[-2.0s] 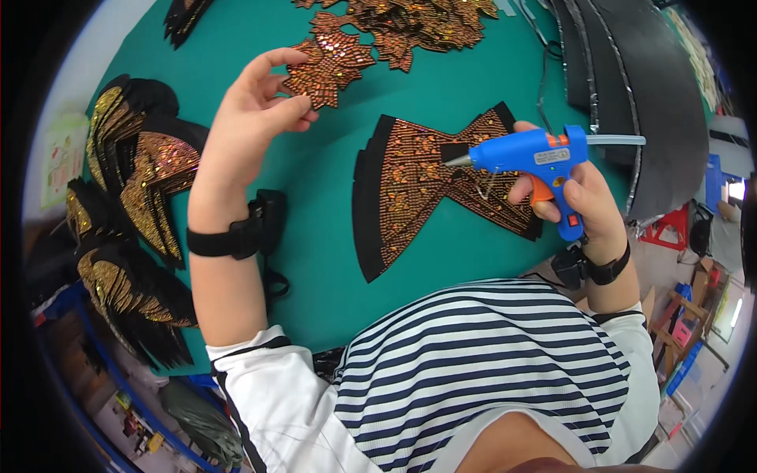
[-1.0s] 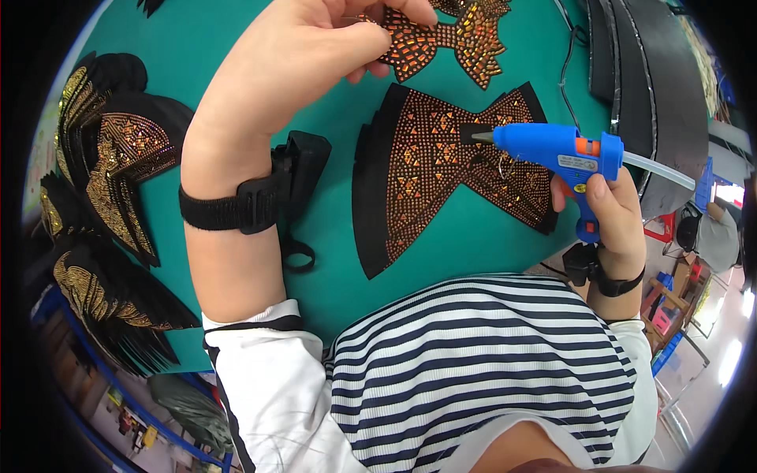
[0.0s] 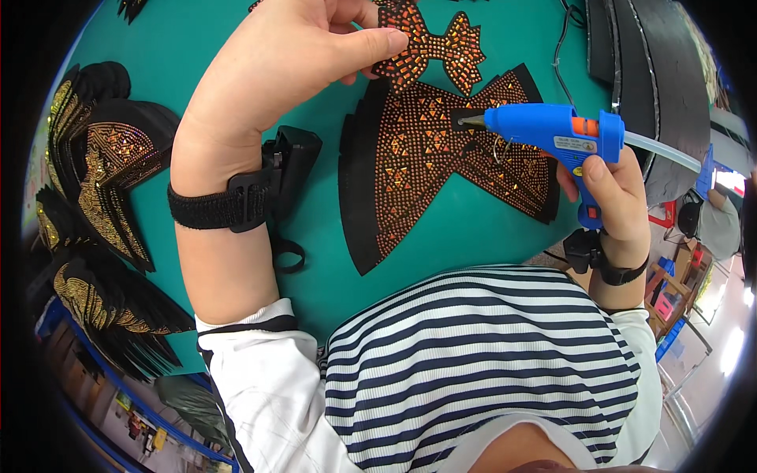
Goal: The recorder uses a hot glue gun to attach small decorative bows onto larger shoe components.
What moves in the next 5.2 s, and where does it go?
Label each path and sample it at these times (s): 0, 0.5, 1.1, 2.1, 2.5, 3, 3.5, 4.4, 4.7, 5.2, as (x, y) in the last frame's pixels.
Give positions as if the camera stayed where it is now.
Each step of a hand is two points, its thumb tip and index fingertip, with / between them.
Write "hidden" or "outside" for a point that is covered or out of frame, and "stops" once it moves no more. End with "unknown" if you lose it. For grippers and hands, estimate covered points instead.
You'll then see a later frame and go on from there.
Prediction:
blue hot glue gun: (561, 134) (569, 135) (571, 138) (615, 101) (608, 99) (603, 104) stops
small orange rhinestone bow: (434, 47) (436, 47) (436, 50) (478, 141) (470, 124) (465, 121) (464, 119) (477, 121) stops
left hand: (411, 34)/(411, 2) (408, 33)/(412, 2) (408, 33)/(410, 6) (453, 129)/(453, 102) (443, 120)/(446, 88) (440, 112)/(448, 80) (439, 110)/(447, 78) (439, 132)/(472, 117) (440, 132)/(471, 120) (421, 139)/(463, 116)
right hand: (589, 160)/(555, 132) (595, 162)/(566, 136) (591, 169)/(565, 139) (653, 108)/(607, 105) (648, 109)/(599, 100) (647, 116)/(591, 103) (646, 117)/(583, 98) (646, 119)/(582, 104) (645, 119)/(581, 103) (648, 121)/(587, 110)

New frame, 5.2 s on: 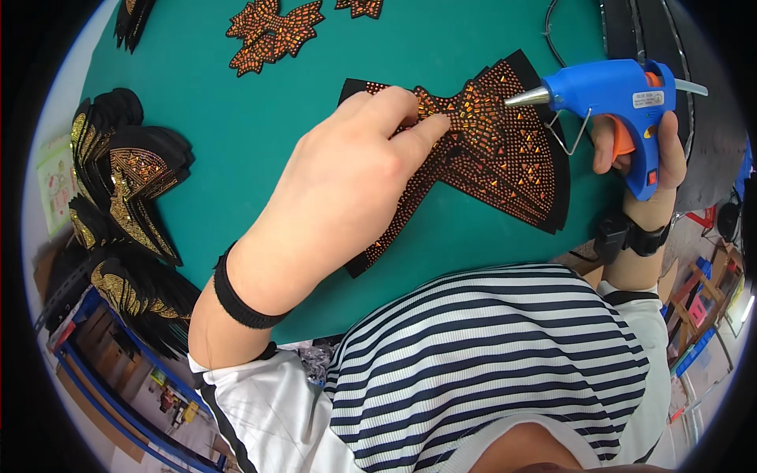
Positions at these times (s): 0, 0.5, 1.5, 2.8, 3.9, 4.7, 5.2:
blue hot glue gun: (620, 98) (616, 99) (618, 82) (613, 96) (546, 146) stops
small orange rhinestone bow: (457, 121) (458, 122) (416, 120) hidden hidden hidden hidden
large black rhinestone shoe piece: (455, 160) (455, 160) (434, 144) (116, 194) stops
small orange rhinestone bow: (253, 18) (253, 18) (253, 18) (253, 18) hidden (272, 2) (256, 26)
left hand: (399, 146)/(443, 118) (411, 157)/(444, 118) (338, 118)/(325, 94) (196, 73)/(193, 56) (287, 39)/outside (264, 21)/(248, 9) (252, 30)/(257, 2)
right hand: (676, 116)/(601, 100) (673, 115)/(595, 86) (656, 89)/(606, 81) (663, 104)/(596, 92) (588, 183)/(538, 133) (587, 185)/(536, 143) (581, 179)/(534, 136)

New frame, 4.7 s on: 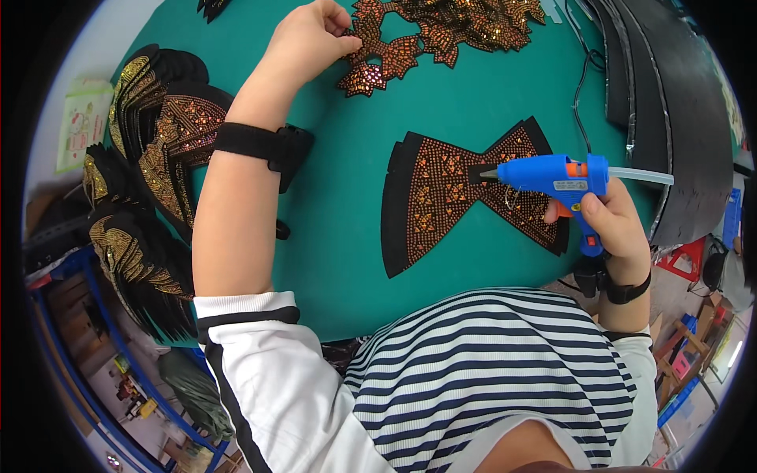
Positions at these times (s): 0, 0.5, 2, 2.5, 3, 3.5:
small orange rhinestone bow: (368, 28) (355, 43) (385, 81) (406, 131) (398, 144) (396, 137)
left hand: (355, 42)/(342, 26) (349, 46)/(355, 24) (369, 61)/(371, 32) (390, 100)/(402, 71) (396, 132)/(411, 87) (379, 156)/(408, 85)
right hand: (588, 200)/(552, 178) (584, 198)/(551, 173) (582, 201)/(553, 174) (583, 199)/(550, 174) (579, 195)/(553, 170) (574, 195)/(551, 169)

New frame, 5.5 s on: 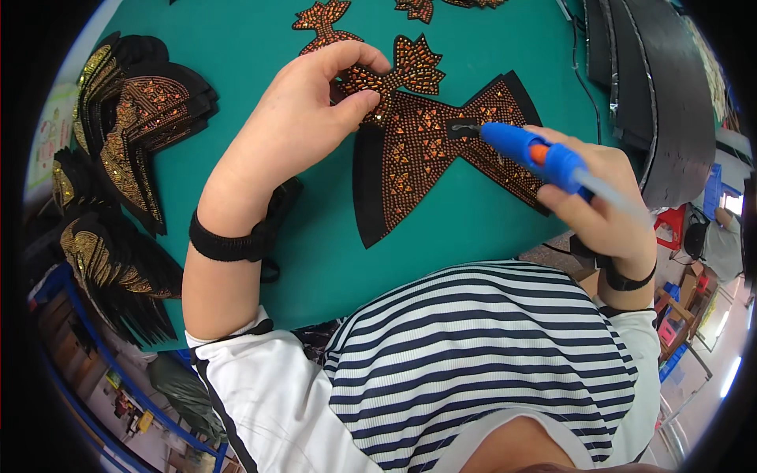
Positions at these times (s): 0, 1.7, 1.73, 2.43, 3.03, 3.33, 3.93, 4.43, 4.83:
blue hot glue gun: (538, 154) (597, 94) (597, 94) (598, 92) (599, 93) (600, 93) (597, 91) (601, 95) (608, 102)
small orange rhinestone bow: (392, 80) (455, 124) (454, 124) (466, 122) stops
left hand: (371, 95)/(379, 72) (436, 124)/(422, 102) (435, 124)/(422, 103) (437, 130)/(463, 116) (433, 141)/(459, 130) (436, 143)/(458, 130) (435, 142)/(456, 132) (415, 155)/(447, 130) (425, 171)/(453, 134)
right hand: (544, 189)/(539, 140) (639, 104)/(584, 92) (639, 104)/(584, 92) (640, 105)/(585, 92) (641, 107)/(585, 91) (641, 108)/(586, 94) (637, 105)/(586, 92) (643, 109)/(587, 93) (651, 118)/(589, 96)

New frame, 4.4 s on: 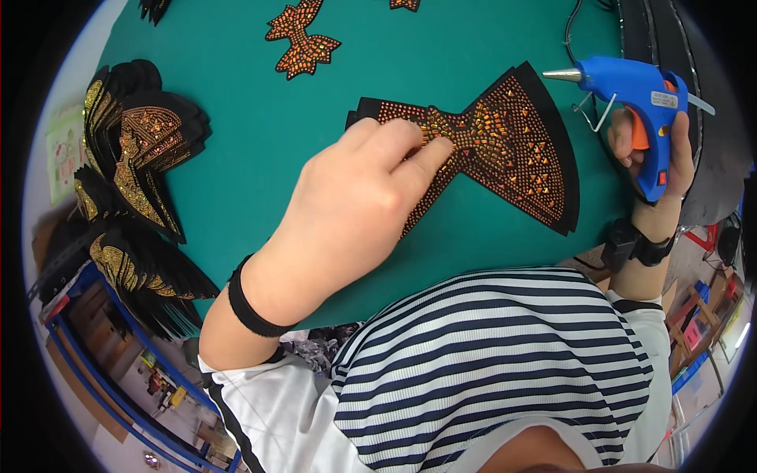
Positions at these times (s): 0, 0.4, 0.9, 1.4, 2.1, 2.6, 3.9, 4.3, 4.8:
blue hot glue gun: (638, 93) (646, 103) (644, 104) (636, 95) (631, 86) (628, 92) (625, 101) (624, 105) (604, 123)
small orange rhinestone bow: (462, 138) (469, 136) (468, 137) (465, 133) (459, 137) (414, 141) hidden hidden hidden
large black rhinestone shoe piece: (467, 160) (467, 160) (467, 160) (467, 160) (459, 156) (431, 164) (132, 158) stops
small orange rhinestone bow: (299, 38) (299, 38) (299, 38) (299, 38) (299, 38) (299, 38) (301, 39) (310, 54) (308, 54)
left hand: (407, 174)/(442, 144) (422, 187)/(453, 145) (432, 186)/(457, 140) (416, 169)/(443, 124) (385, 141)/(381, 90) (328, 135)/(326, 116) (286, 36)/(278, 6) (298, 40)/(266, 15) (312, 69)/(282, 18)
right hand: (687, 117)/(620, 90) (696, 130)/(623, 94) (694, 131)/(619, 91) (686, 120)/(617, 89) (677, 106)/(616, 80) (661, 99)/(617, 86) (669, 109)/(613, 95) (669, 113)/(609, 97) (654, 143)/(599, 116)

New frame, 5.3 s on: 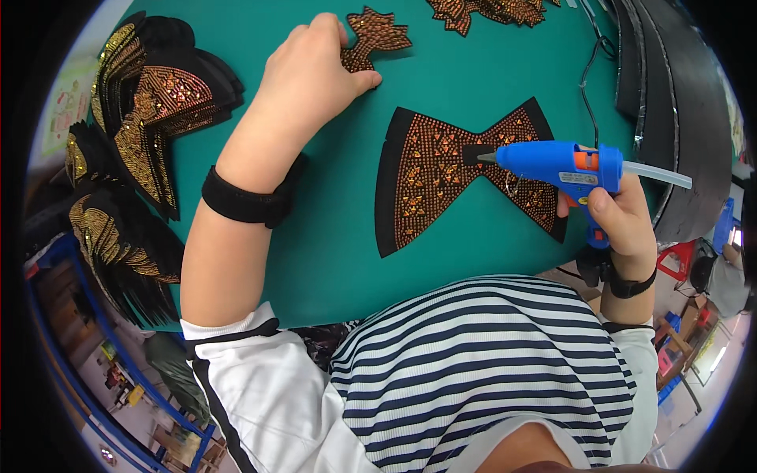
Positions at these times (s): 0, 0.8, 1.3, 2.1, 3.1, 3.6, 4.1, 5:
blue hot glue gun: (564, 169) (559, 163) (570, 166) (607, 177) (619, 130) stops
small orange rhinestone bow: (364, 46) (380, 53) (395, 56) (413, 65) (472, 155) (475, 154) stops
left hand: (365, 71)/(337, 39) (374, 52)/(369, 48) (387, 51)/(385, 46) (398, 70)/(399, 49) (449, 150)/(440, 124) (454, 148)/(446, 122) (455, 145)/(446, 117) (449, 142)/(443, 113)
right hand: (595, 198)/(561, 160) (586, 189)/(560, 156) (596, 190)/(570, 161) (651, 208)/(611, 154) (656, 144)/(608, 128) (657, 144)/(601, 129) unknown

